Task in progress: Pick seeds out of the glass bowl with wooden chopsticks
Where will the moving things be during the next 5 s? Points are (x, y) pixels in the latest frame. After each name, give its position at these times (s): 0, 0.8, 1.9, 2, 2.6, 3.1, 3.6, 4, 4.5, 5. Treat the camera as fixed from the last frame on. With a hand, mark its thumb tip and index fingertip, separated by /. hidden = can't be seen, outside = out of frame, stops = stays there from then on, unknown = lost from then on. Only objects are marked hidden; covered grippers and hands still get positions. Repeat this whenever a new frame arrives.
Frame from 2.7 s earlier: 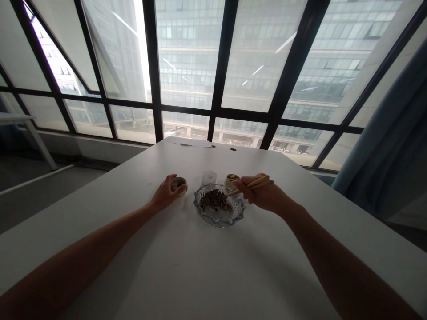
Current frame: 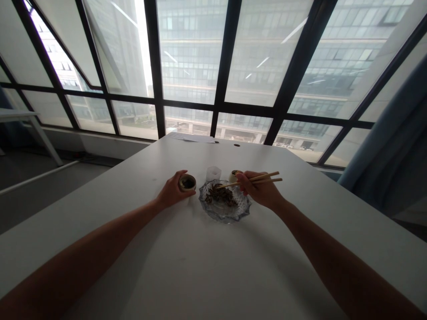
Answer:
wooden chopsticks: (250, 181) (248, 181) (253, 197) (257, 191) (273, 169) (254, 170) (259, 182) (255, 187) (255, 191) (258, 200)
small green ceramic cup: (187, 183) (186, 183) (185, 182) (185, 182) (186, 173) (186, 173) (186, 173) (186, 173) (184, 177) (184, 176)
left hand: (194, 192)/(187, 172) (193, 187)/(185, 172) (192, 187)/(184, 172) (192, 187)/(184, 172) (219, 177)/(213, 160) (217, 177)/(218, 158) (218, 176)/(214, 161) (201, 180)/(198, 169) (191, 187)/(183, 172) (193, 186)/(184, 171)
right hand: (237, 175)/(240, 188) (238, 172)/(239, 185) (233, 189)/(243, 200) (237, 185)/(247, 198) (263, 156)/(257, 169) (244, 160)/(241, 172) (247, 174)/(248, 189) (244, 179)/(246, 194) (248, 182)/(245, 192) (254, 190)/(248, 199)

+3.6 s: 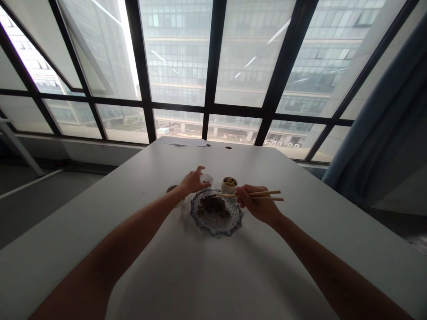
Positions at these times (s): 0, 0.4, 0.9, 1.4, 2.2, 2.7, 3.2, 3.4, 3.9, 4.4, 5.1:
wooden chopsticks: (249, 196) (246, 200) (246, 203) (249, 212) (245, 228) (244, 220) (242, 220) (243, 223) (238, 217) (243, 218) (246, 207)
small green ceramic cup: (172, 190) (172, 190) (172, 195) (172, 195) (172, 196) (181, 190) (181, 193) (180, 193) (177, 192) stops
left hand: (209, 184)/(205, 169) (193, 191)/(189, 179) (183, 198)/(174, 183) (184, 198)/(175, 181) (186, 198)/(177, 182) stops
right hand: (237, 188)/(239, 201) (234, 193)/(238, 207) (238, 195)/(236, 204) (245, 203)/(240, 210) (238, 220)/(236, 226) (237, 213)/(234, 220) (235, 212)/(234, 223) (239, 215)/(236, 226) (230, 211)/(230, 220) (237, 210)/(234, 218) (242, 196)/(236, 206)

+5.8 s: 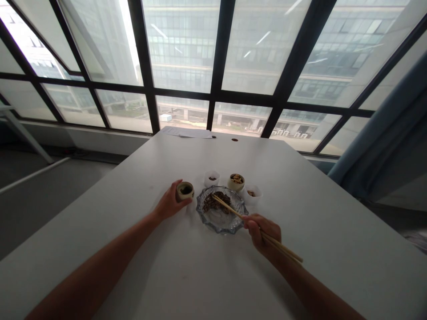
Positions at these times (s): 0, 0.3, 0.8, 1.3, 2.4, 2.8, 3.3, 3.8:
wooden chopsticks: (252, 225) (255, 222) (268, 206) (248, 191) (259, 205) (262, 209) (254, 224) (263, 211)
left hand: (190, 199)/(182, 181) (192, 195)/(184, 174) (216, 181)/(210, 165) (215, 183)/(216, 163) (190, 192)/(181, 178) (194, 193)/(185, 178) (195, 193)/(186, 176) (192, 191)/(183, 177)
right hand: (248, 222)/(242, 221) (251, 216)/(243, 218) (272, 196)/(257, 201) (244, 184)/(239, 190) (265, 194)/(255, 202) (266, 199)/(254, 206) (251, 217)/(243, 217) (267, 201)/(253, 206)

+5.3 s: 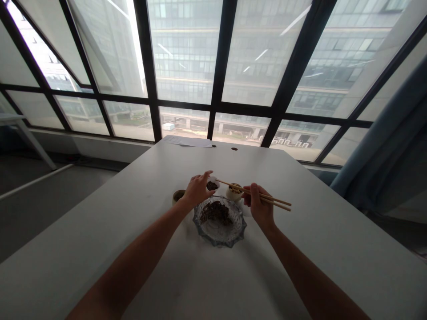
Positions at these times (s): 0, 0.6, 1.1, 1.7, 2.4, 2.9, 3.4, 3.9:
wooden chopsticks: (254, 194) (245, 210) (240, 223) (255, 209) (251, 209) (242, 230) (258, 208) (259, 211)
left hand: (213, 192)/(213, 173) (212, 189)/(208, 177) (187, 200)/(180, 186) (189, 206)/(179, 188) (189, 209)/(181, 190) (189, 209)/(181, 190) (194, 194)/(185, 178) (213, 191)/(214, 171)
right hand: (253, 183)/(243, 191) (234, 206)/(238, 216) (226, 216)/(233, 225) (252, 198)/(244, 207) (253, 197)/(247, 206) (237, 225)/(230, 226) (263, 197)/(250, 204) (258, 201)/(248, 204)

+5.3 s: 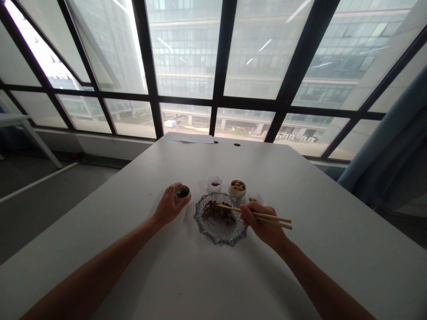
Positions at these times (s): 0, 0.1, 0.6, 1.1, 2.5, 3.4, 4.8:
wooden chopsticks: (254, 215) (255, 215) (263, 210) (261, 231) (253, 211) (254, 211) (259, 207)
right hand: (240, 206)/(242, 218) (242, 207)/(243, 217) (266, 200)/(260, 209) (251, 225)/(249, 227) (240, 202)/(243, 216) (241, 203)/(243, 214) (260, 196)/(253, 205)

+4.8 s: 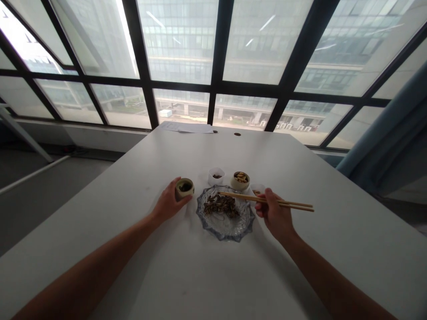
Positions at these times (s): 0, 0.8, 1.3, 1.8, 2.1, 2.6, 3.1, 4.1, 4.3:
wooden chopsticks: (266, 200) (260, 222) (240, 217) (233, 200) (257, 208) (258, 209) (266, 202) (285, 205) (274, 204)
left hand: (190, 195)/(181, 178) (190, 195)/(179, 178) (190, 197)/(181, 179) (192, 198)/(182, 179) (191, 196)/(182, 179) (191, 195)/(182, 179) (190, 194)/(180, 177) (219, 180)/(214, 163) (219, 180)/(218, 161)
right hand: (267, 188)/(259, 198) (252, 215)/(248, 217) (230, 212)/(226, 213) (220, 193)/(221, 202) (245, 197)/(244, 213) (250, 198)/(245, 209) (266, 189)/(257, 198) (279, 193)/(267, 200) (264, 195)/(256, 199)

